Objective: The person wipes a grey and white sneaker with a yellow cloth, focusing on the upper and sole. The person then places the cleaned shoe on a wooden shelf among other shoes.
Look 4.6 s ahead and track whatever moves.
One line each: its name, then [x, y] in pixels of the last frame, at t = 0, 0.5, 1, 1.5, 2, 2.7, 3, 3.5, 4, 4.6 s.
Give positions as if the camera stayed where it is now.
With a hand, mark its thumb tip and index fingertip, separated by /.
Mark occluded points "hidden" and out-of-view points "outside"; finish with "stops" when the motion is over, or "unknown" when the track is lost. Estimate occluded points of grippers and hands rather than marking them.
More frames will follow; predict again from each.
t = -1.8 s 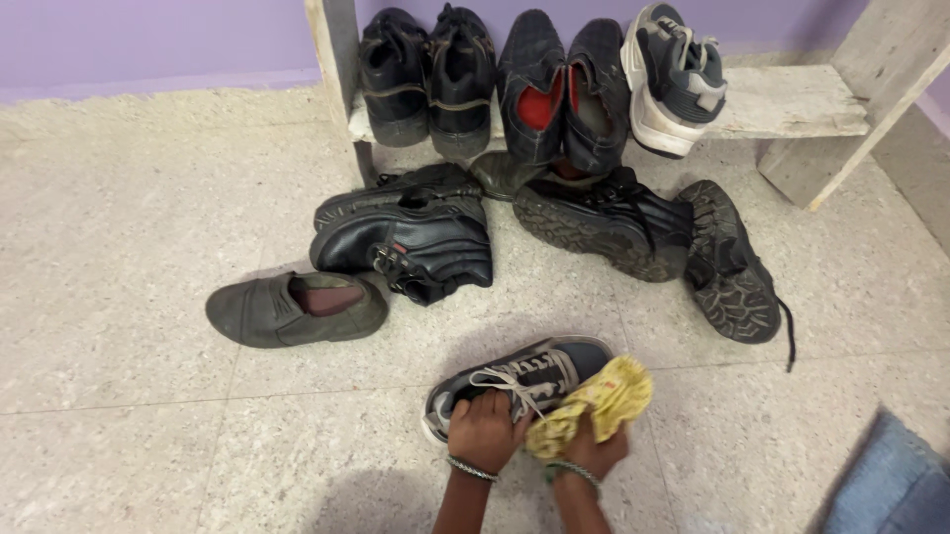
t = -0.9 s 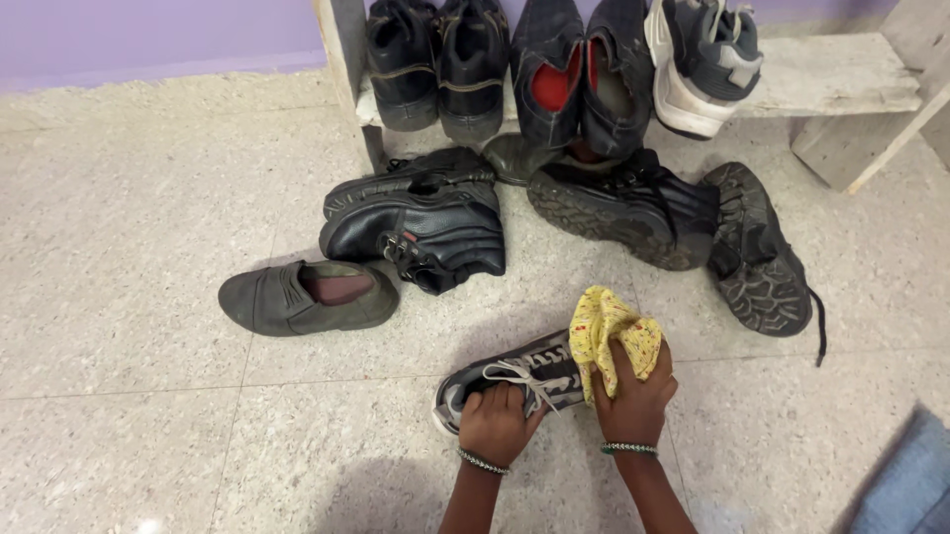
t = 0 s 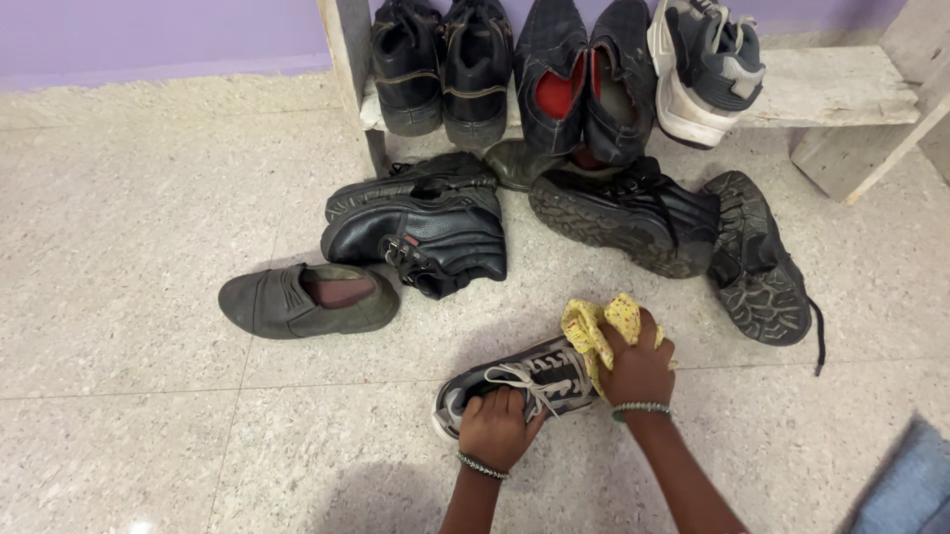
yellow patterned cloth: [601, 328] [600, 333] [586, 327] [565, 324] [560, 325] [585, 321] [609, 334] [618, 378] [559, 366] [557, 352]
right hand: [600, 363]/[603, 326] [598, 367]/[602, 329] [603, 350]/[580, 324] [580, 349]/[558, 330] [577, 351]/[555, 332] [607, 350]/[586, 325] [616, 375]/[614, 338] [611, 426]/[611, 391] [575, 416]/[555, 381] [576, 407]/[549, 369]

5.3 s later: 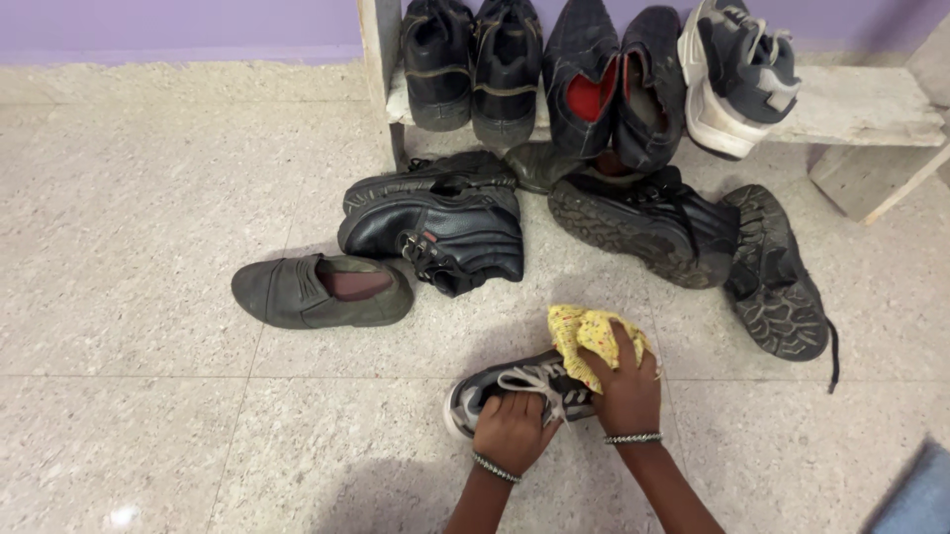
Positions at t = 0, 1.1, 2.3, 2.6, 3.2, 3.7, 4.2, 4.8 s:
grey and white sneaker: [537, 387] [588, 360] [576, 395] [574, 399] [580, 390] [584, 379] [583, 387] [574, 395]
yellow patterned cloth: [592, 340] [641, 337] [603, 354] [597, 353] [625, 349] [671, 332] [618, 339] [603, 348]
left hand: [562, 421]/[539, 404] [583, 381]/[542, 299] [558, 438]/[552, 364] [556, 441]/[550, 368] [543, 418]/[554, 368] stops
right hand: [603, 390]/[581, 348] [637, 384]/[625, 353] [614, 402]/[588, 361] [608, 393]/[578, 368] [635, 380]/[600, 353] [664, 372]/[649, 336] [624, 366]/[602, 346] [593, 377]/[578, 360]

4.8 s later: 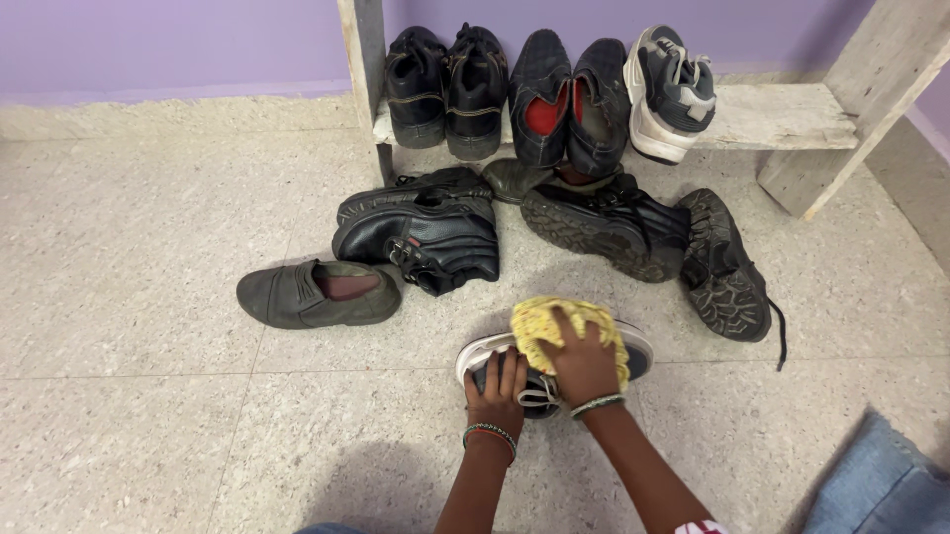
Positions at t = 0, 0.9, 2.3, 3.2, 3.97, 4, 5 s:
yellow patterned cloth: [561, 331] [626, 318] [565, 328] [618, 314] [539, 328] [546, 328] [570, 337]
right hand: [553, 356]/[541, 342] [628, 358]/[613, 323] [556, 357]/[540, 337] [613, 351]/[601, 318] [540, 359]/[524, 345] [543, 356]/[527, 343] [573, 379]/[553, 359]

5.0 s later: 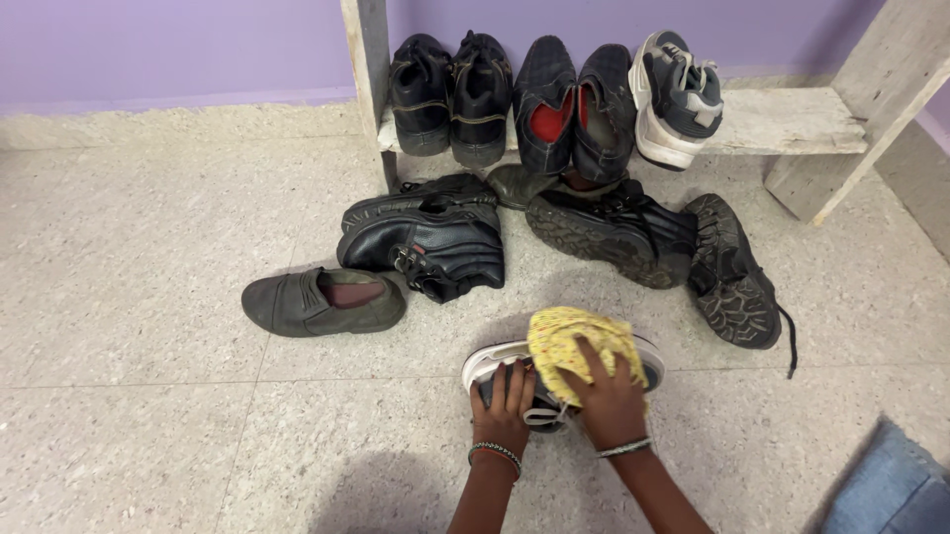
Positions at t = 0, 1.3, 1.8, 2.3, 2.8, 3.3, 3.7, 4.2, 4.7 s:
grey and white sneaker: [543, 390] [548, 391] [556, 381] [557, 380] [557, 380] [562, 381] [562, 366] [565, 380] [521, 375]
yellow patterned cloth: [579, 347] [571, 344] [605, 332] [616, 337] [594, 333] [619, 333] [627, 343] [629, 362] [567, 361]
left hand: [520, 408]/[529, 369] [521, 413]/[530, 373] [517, 412]/[530, 374] [519, 411]/[529, 374] [522, 410]/[530, 371] [518, 405]/[530, 369] [513, 377]/[520, 329] [584, 430]/[560, 363] [585, 461]/[559, 395]
right hand: [582, 390]/[562, 369] [570, 374]/[543, 354] [612, 374]/[590, 343] [615, 369]/[594, 340] [597, 356]/[571, 336] [623, 372]/[600, 332] [631, 387]/[611, 340] [631, 395]/[608, 354] [567, 404]/[549, 388]

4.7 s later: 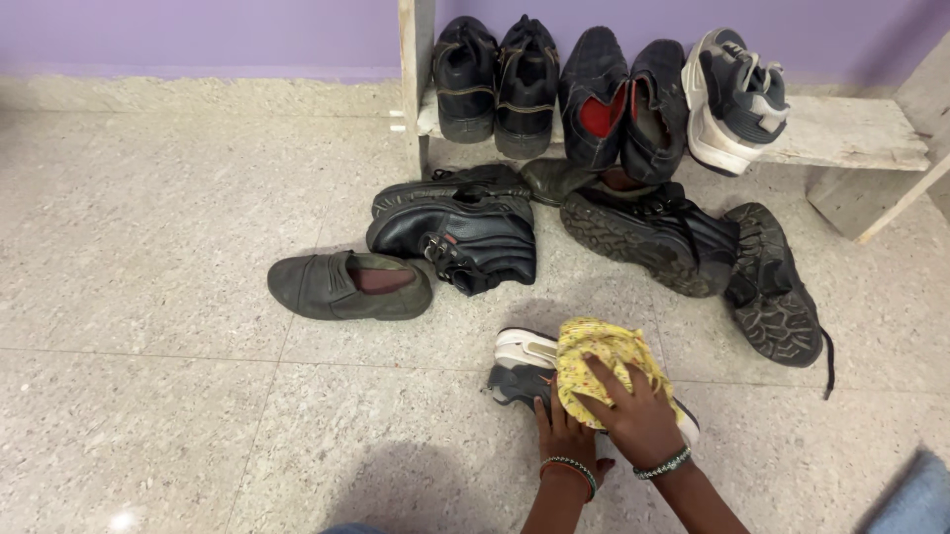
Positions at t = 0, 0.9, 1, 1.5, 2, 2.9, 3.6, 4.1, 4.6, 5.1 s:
grey and white sneaker: [546, 374] [608, 394] [607, 394] [534, 378] [582, 382] [586, 348] [613, 324] [574, 345] [624, 411] [600, 386]
yellow patterned cloth: [601, 363] [523, 346] [513, 346] [589, 368] [641, 381] [663, 376] [710, 360] [674, 340] [678, 345] [641, 331]
left hand: [609, 466]/[584, 397] [616, 466]/[593, 407] [614, 466]/[591, 406] [607, 472]/[585, 405] [611, 459]/[581, 383] [523, 336]/[531, 335] [598, 312]/[604, 309] [610, 329]/[624, 317] [596, 334]/[605, 357] [561, 338]/[574, 363]
right hand: [599, 408]/[580, 390] [509, 392]/[500, 387] [498, 397]/[492, 393] [603, 413]/[578, 391] [656, 439]/[635, 396] [668, 433]/[655, 392] [682, 400]/[683, 372] [653, 397]/[633, 343] [669, 404]/[648, 340] [640, 387]/[618, 323]

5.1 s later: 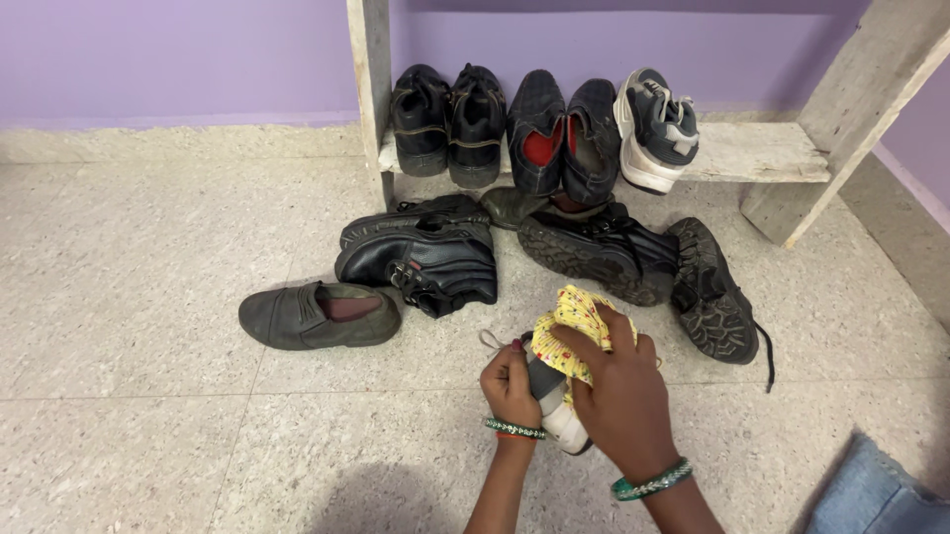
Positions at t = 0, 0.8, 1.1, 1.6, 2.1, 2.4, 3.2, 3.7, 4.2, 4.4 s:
grey and white sneaker: [555, 392] [536, 373] [526, 376] [563, 377] [514, 402] [498, 434] [504, 426] [505, 420] [510, 416] [513, 413]
yellow patterned cloth: [579, 334] [551, 302] [536, 310] [579, 315] [536, 350] [518, 380] [532, 373] [540, 368] [559, 364] [570, 357]
left hand: [517, 349]/[531, 372] [487, 335]/[509, 360] [480, 339]/[506, 362] [518, 327]/[531, 345] [467, 354]/[480, 345] [431, 397]/[444, 391] [457, 389]/[458, 404] [450, 395]/[453, 409] stops
right hand: [583, 385]/[558, 328] [552, 341]/[528, 303] [544, 360]/[514, 312] [582, 338]/[568, 305] [544, 396]/[529, 348] [521, 428]/[497, 386] [538, 408]/[511, 383] [550, 399]/[523, 383] [564, 392]/[536, 373] [570, 386]/[548, 365]

